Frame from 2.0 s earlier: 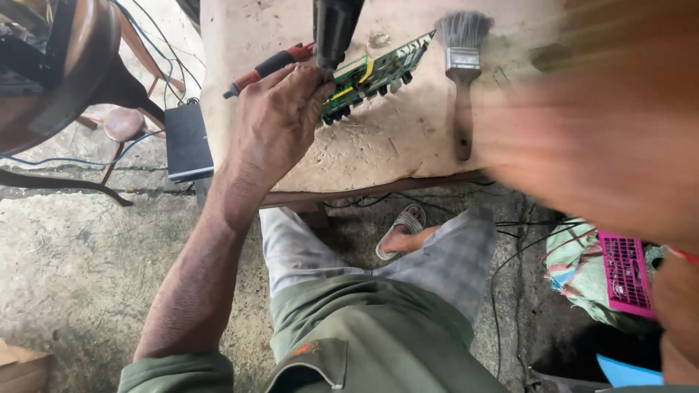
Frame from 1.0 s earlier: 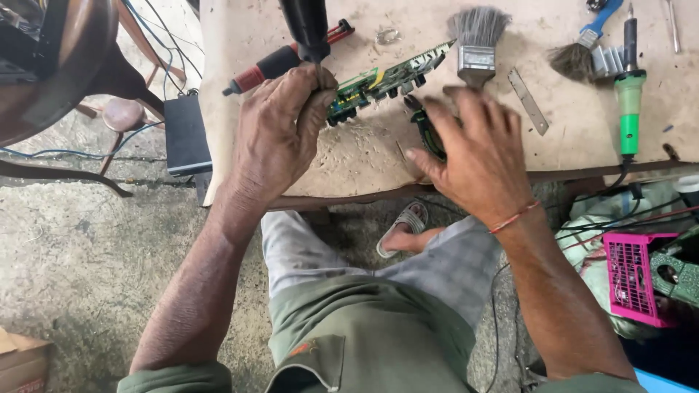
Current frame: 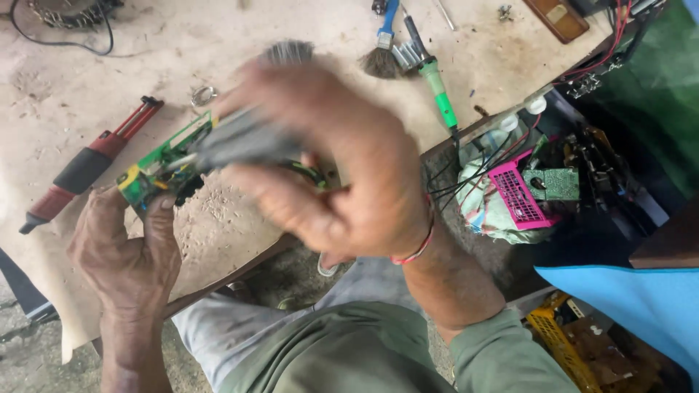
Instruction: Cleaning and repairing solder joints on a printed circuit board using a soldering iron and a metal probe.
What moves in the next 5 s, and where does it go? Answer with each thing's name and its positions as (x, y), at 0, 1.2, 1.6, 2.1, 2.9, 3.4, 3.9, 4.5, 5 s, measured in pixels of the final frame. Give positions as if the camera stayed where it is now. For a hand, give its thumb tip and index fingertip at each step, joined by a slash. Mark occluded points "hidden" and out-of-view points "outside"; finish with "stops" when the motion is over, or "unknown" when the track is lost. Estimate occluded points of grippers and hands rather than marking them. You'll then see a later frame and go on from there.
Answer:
green circuit board: (183, 158) (122, 181) (144, 181) (150, 194) (116, 187) (62, 216) stops
black-handled screwdriver: (224, 147) (329, 98) (328, 106) (330, 113) stops
flag-patterned screwdriver handle: hidden hidden hidden hidden outside (342, 124) (261, 243) (290, 224) (250, 98)
metal screwdriver shaft: hidden hidden hidden hidden hidden (229, 92) (115, 241) (63, 231) outside
left hand: (160, 196)/(141, 194) (108, 234)/(77, 220) (114, 244)/(104, 273) (95, 250)/(101, 295) (90, 240)/outside (104, 255)/(29, 215) (87, 257)/(114, 229) outside/(28, 205) outside
right hand: (247, 165)/(269, 89) (332, 125)/(332, 110) (325, 131)/(329, 117) (339, 93)/(335, 98) outside (356, 156)/(323, 123) (254, 275)/(241, 247) (283, 249)/(273, 233) (249, 119)/(250, 91)

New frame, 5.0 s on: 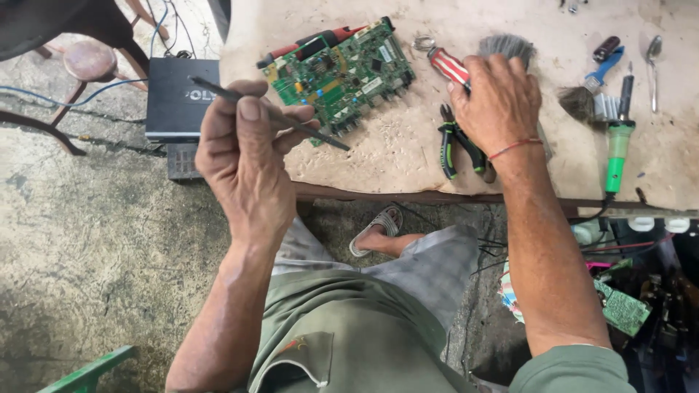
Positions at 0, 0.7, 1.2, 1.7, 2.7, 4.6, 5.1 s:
green circuit board: (341, 79) (338, 84) (344, 86) (356, 127) (351, 111) (374, 131) (374, 146)
metal screwdriver shaft: (271, 112) (445, 221) (416, 263) (416, 236) (388, 105) (382, 111) (526, 111)
left hand: (249, 106)/(264, 90) (271, 82)/(261, 75) (291, 80)/(282, 75) (295, 110)/(291, 100) (295, 76)/(312, 58) (326, 126)/(360, 99) (318, 117)/(319, 120)
right hand: (453, 85)/(468, 64) (427, 216)/(432, 196) (453, 357)/(406, 269) (420, 259)/(418, 226) (420, 103)/(390, 107) (424, 117)/(441, 113) (533, 131)/(527, 110)

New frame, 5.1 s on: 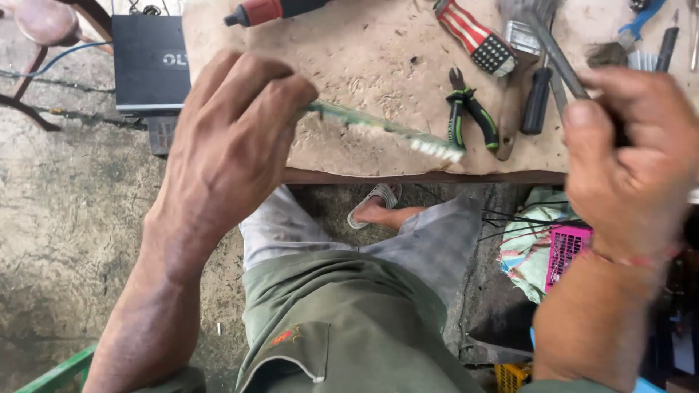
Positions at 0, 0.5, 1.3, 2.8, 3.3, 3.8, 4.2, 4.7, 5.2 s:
green circuit board: (377, 126) (335, 122) (346, 112) (340, 106) (336, 101) (339, 101) (342, 106) (346, 102) (351, 103)
metal screwdriver shaft: (568, 74) (437, 66) (412, 134) (400, 149) (401, 108) (403, 121) (415, 146) (405, 124) (397, 142)
left hand: (306, 90)/(306, 93) (297, 171)/(273, 141) (306, 167)/(286, 157) (306, 174)/(296, 144) (306, 172)/(295, 145) (309, 173)/(294, 146) stops
right hand: (575, 101)/(569, 73) (462, 85)/(434, 78) (435, 154)/(424, 135) (337, 140)/(342, 134) (338, 116)/(341, 121) (342, 123)/(344, 124) (354, 132)/(360, 127) (342, 123)/(347, 122) (339, 132)/(340, 124)

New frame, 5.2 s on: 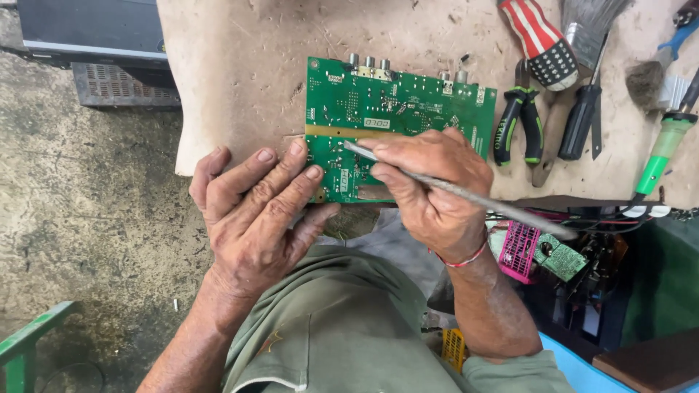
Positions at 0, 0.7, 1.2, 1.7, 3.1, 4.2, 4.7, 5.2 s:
green circuit board: (398, 127) (396, 131) (400, 133) (405, 135) (373, 108) (368, 109) (366, 109) (381, 120)
metal screwdriver shaft: (459, 191) (462, 245) (429, 299) (458, 219) (413, 156) (415, 158) (369, 150) (393, 133)
left hand: (334, 206)/(316, 173) (338, 203)/(318, 177) (344, 202)/(304, 123) (347, 243)/(335, 253) (321, 204)/(309, 35) (314, 201)/(309, 37) (311, 200)/(309, 37) (329, 203)/(323, 26)
right hand: (382, 166)/(381, 154) (404, 185)/(409, 177) (443, 310)/(412, 276) (462, 238)/(456, 192) (430, 164)/(381, 142) (422, 165)/(383, 150) (454, 165)/(387, 145) (465, 139)/(418, 123)

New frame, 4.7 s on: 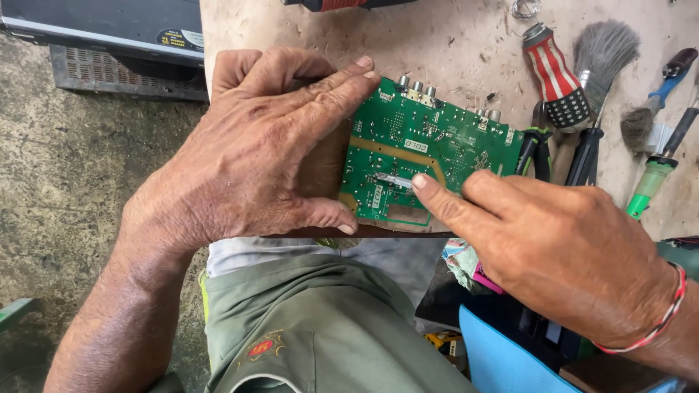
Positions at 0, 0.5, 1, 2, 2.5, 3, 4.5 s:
green circuit board: (428, 155) (433, 162) (435, 207) (435, 175) (434, 214) (402, 179) (393, 174)
metal screwdriver shaft: (406, 182) (434, 169) (514, 262) (495, 229) (446, 226) (404, 189) (394, 190)
left hand: (362, 239)/(372, 74) (367, 234)/(386, 63) (391, 300)/(367, 153) (456, 267)/(362, 191) (370, 309)/(358, 121) (350, 281)/(341, 90) (339, 271)/(332, 92)
right hand: (491, 206)/(426, 180) (505, 183)/(462, 164) (516, 256)/(509, 253) (487, 231)/(488, 208) (477, 243)/(459, 221) (460, 199)/(410, 182) (474, 196)/(408, 178)

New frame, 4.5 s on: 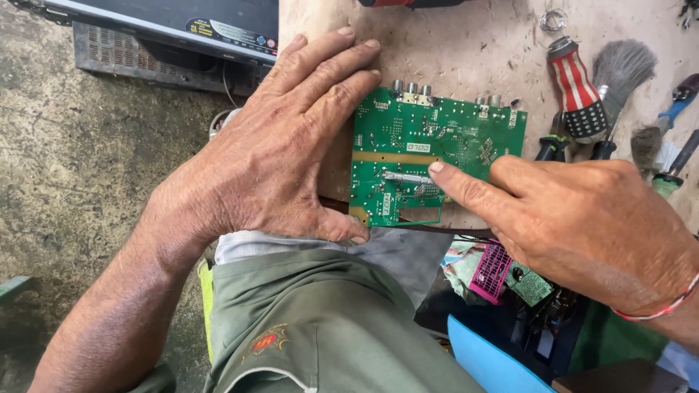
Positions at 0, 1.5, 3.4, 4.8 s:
metal screwdriver shaft: (424, 180) (473, 187) (260, 281) (312, 264)
green soldering iron: (666, 183) (666, 183) (504, 333) (457, 312)
left hand: (374, 250)/(380, 78) (384, 265)/(396, 61) (302, 266)/(290, 237) (357, 237)/(350, 221)
right hand: (502, 190)/(438, 169) (513, 209)/(490, 192) (492, 342)/(517, 340) (447, 336)/(467, 310)

